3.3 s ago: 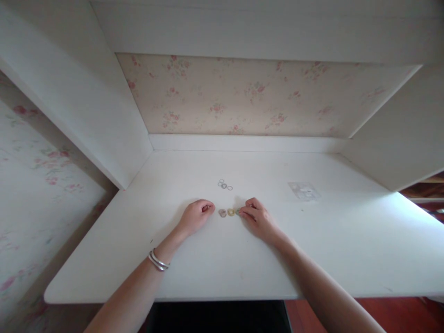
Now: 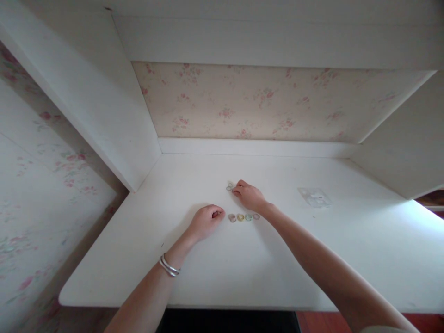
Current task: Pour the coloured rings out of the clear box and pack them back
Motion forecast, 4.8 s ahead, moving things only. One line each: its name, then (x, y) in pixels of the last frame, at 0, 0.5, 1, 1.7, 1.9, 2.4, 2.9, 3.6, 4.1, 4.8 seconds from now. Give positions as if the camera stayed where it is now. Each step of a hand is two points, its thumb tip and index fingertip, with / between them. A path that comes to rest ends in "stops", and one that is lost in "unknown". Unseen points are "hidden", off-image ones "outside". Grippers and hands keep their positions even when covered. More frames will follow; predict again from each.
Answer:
grey ring: (234, 191) (234, 191) (234, 191) (236, 191) (237, 192) (240, 192) (242, 193) (242, 193) (238, 192) (260, 215)
left hand: (224, 214)/(225, 215) (224, 214)/(225, 215) (224, 204)/(225, 206) (237, 193)/(237, 192) (238, 192)/(238, 195) (240, 192)/(238, 194) (261, 210)/(259, 212) (230, 198)/(229, 199) (219, 207)/(219, 207) (220, 208)/(220, 209)
right hand: (235, 191)/(234, 195) (251, 198)/(247, 199) (266, 217)/(259, 218) (271, 214)/(264, 215) (271, 214)/(265, 215) (271, 215)/(265, 216) (269, 217)/(262, 218) (269, 214)/(263, 215) (240, 195)/(236, 195) (263, 216)/(259, 219)

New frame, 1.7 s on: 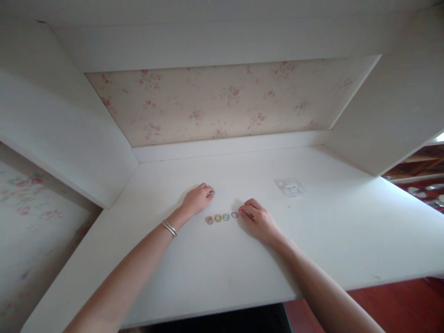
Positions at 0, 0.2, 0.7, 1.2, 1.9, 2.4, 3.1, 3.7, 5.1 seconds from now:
grey ring: (212, 192) (213, 193) (215, 193) (214, 194) (214, 194) (211, 194) (229, 215) (229, 217) hidden
left hand: (212, 194)/(213, 194) (214, 194)/(214, 196) (215, 193)/(214, 195) (232, 209)/(232, 211) (200, 202)/(201, 202) (191, 212)/(194, 212) (192, 213)/(195, 214) (191, 213)/(194, 214) (207, 193)/(207, 195)
right hand: (243, 212)/(238, 213) (243, 212)/(238, 213) (243, 212)/(238, 214) (241, 215)/(236, 216) (241, 211)/(237, 213) (215, 196)/(213, 196) (234, 215)/(232, 218) (234, 218)/(233, 222) (252, 204)/(248, 203)

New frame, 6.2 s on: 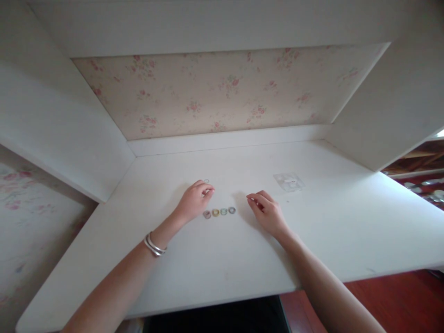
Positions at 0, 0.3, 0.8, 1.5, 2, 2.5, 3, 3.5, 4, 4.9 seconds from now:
clear plastic box: (289, 182) (289, 182) (289, 182) (289, 182) (289, 182) (289, 182) (289, 182) (289, 182) (288, 182) (210, 190)
clear box lid: (289, 180) (289, 180) (289, 180) (289, 180) (289, 180) (289, 180) (289, 180) (289, 180) (288, 179) (209, 186)
grey ring: (206, 181) (206, 181) (206, 182) (229, 198) (231, 210) hidden hidden hidden hidden hidden
left hand: (214, 192)/(215, 194) (191, 201)/(193, 202) (189, 206)/(193, 206) (191, 207)/(195, 207) (192, 207)/(195, 207) (192, 207)/(195, 207) (192, 207)/(195, 208) (192, 208)/(195, 208) (191, 207)/(195, 208) (215, 202)/(204, 179)
right hand: (251, 201)/(246, 200) (236, 197)/(232, 197) (206, 185)/(205, 185) (229, 198)/(227, 201) (235, 213)/(230, 213) (226, 216)/(222, 212) (223, 217)/(220, 217) (236, 208)/(233, 206) (282, 182)/(290, 172) (209, 188)/(215, 185)

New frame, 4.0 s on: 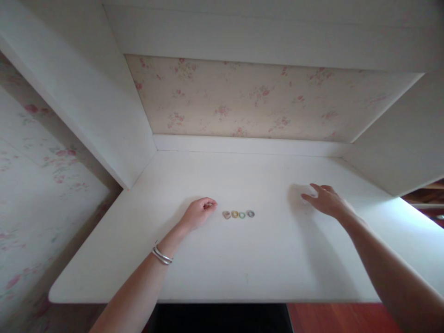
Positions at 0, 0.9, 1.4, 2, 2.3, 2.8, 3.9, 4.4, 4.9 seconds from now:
clear plastic box: (307, 194) (232, 191) (229, 192) (229, 192) (231, 192) (233, 194) stops
clear box lid: (307, 191) (233, 187) (230, 189) (261, 180) (283, 192) (293, 199) stops
left hand: (216, 205)/(217, 206) (238, 203)/(227, 180) (236, 201)/(225, 178) (234, 199)/(224, 179) (234, 200)/(226, 183) (233, 203)/(227, 184) (228, 216)/(229, 215) stops
right hand: (303, 194)/(310, 184) (233, 189)/(237, 187) (233, 191)/(235, 188) (263, 174)/(256, 175) (291, 185)/(280, 186) (299, 195)/(299, 194) (260, 183)/(257, 183) (247, 202)/(241, 195) (248, 202)/(243, 203)

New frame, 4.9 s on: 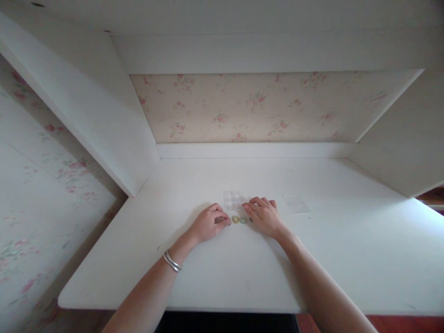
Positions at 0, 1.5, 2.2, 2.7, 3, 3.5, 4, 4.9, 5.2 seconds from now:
pink rings: (228, 221) hidden (239, 204) (231, 201) stops
left hand: (230, 221)/(231, 222) (218, 202)/(220, 204) (227, 218)/(229, 220) (228, 222)/(230, 222) (228, 223)/(230, 223) (228, 219)/(230, 220) (229, 199)/(229, 199) (224, 211)/(227, 212) (227, 218)/(230, 217)
right hand: (248, 207)/(244, 208) (232, 224)/(227, 223) (239, 205)/(236, 205) (242, 194)/(240, 195) (247, 196)/(245, 198) (245, 199)/(242, 200) (232, 224)/(230, 225) (234, 221)/(231, 224) (237, 210)/(235, 212)

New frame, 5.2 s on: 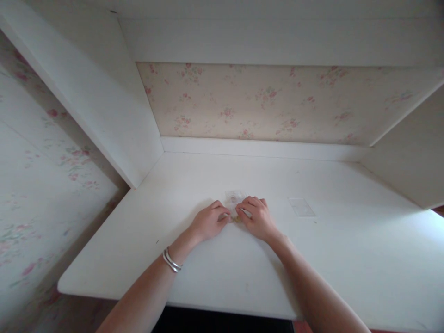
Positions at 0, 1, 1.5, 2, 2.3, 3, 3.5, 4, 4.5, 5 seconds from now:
left hand: (229, 217)/(231, 215) (229, 214)/(230, 217) (229, 210)/(229, 212) (230, 210)/(229, 213) (228, 200)/(226, 202) (232, 210)/(233, 212) (238, 221)/(242, 220) (238, 221)/(241, 221) (237, 218)/(240, 220) (235, 203)/(236, 203)
right hand: (239, 209)/(237, 211) (247, 199)/(244, 200) (243, 207)/(240, 208) (235, 213)/(233, 215) (239, 212)/(237, 216) (250, 199)/(246, 201) (241, 191)/(237, 192) (258, 198)/(252, 199) (253, 205)/(248, 207) (242, 220)/(238, 220)

